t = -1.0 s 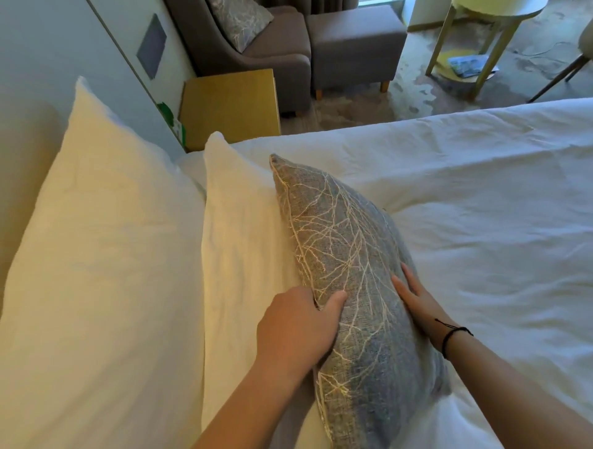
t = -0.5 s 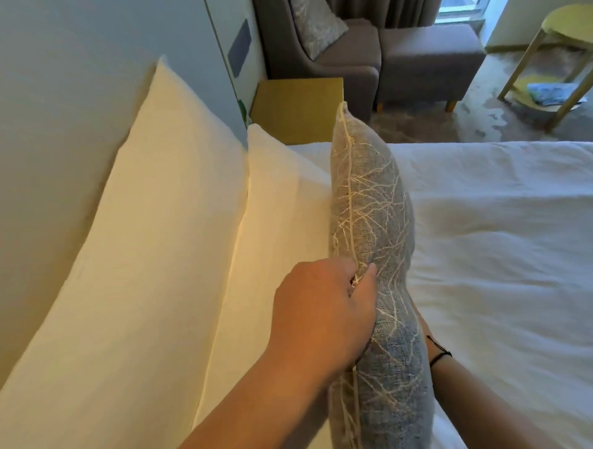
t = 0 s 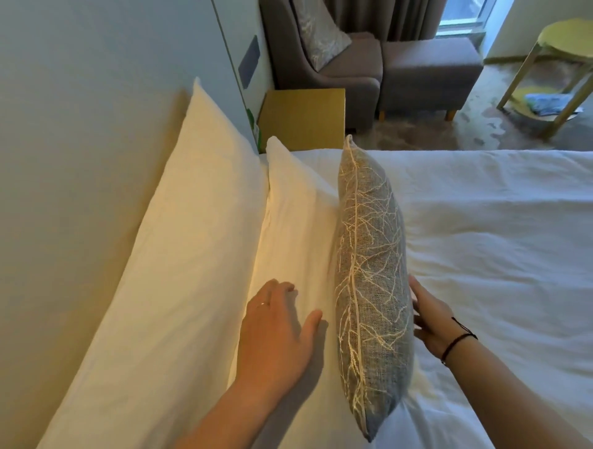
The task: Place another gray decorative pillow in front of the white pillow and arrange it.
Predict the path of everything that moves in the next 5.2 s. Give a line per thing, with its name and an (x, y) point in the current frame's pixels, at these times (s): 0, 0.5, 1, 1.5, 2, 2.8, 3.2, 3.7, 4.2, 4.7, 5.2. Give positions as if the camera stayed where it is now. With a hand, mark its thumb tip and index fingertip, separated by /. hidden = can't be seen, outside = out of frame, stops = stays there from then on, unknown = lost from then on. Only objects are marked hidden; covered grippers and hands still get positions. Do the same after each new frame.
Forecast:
gray embroidered decorative pillow: (372, 282) (317, 369) (317, 369) (317, 369) (317, 369) (317, 369) (317, 369) (408, 341) (376, 295) (355, 281) (394, 313)
smaller white pillow: (296, 264) (296, 264) (299, 349) (295, 349) (295, 332) (306, 299) (291, 306) stops
left hand: (321, 307)/(299, 286) (266, 405)/(239, 384) (247, 426)/(256, 429) (239, 444)/(230, 410) (236, 437)/(244, 407) (300, 381)/(236, 343) (292, 422)/(252, 381) (375, 365)/(315, 324) (345, 334)/(320, 370) (321, 311)/(294, 346) outside/(239, 426)
right hand: (401, 275)/(395, 287) (261, 262)/(252, 254) (263, 312)/(257, 316) (255, 298)/(254, 290) (264, 272)/(275, 269) (274, 205)/(282, 192) (414, 207)/(408, 204) (345, 297)/(350, 266) (395, 264)/(404, 262) (372, 254)/(376, 257) (373, 315)/(389, 282)

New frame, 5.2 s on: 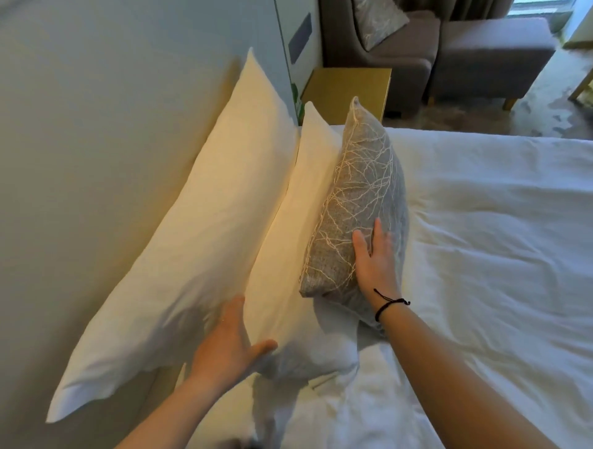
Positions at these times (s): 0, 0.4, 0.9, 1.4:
gray embroidered decorative pillow: (359, 213) (353, 223) (333, 248) (307, 289)
smaller white pillow: (292, 250) (279, 281) (256, 306) (245, 324)
large white pillow: (208, 231) (208, 231) (208, 231) (221, 228)
left hand: (277, 342)/(247, 298) (217, 370)/(186, 385) (182, 394)/(164, 413) (68, 386)/(62, 369)
right hand: (355, 232)/(377, 217) (321, 251)/(363, 225) (314, 270)/(358, 246) (315, 372)/(345, 339)

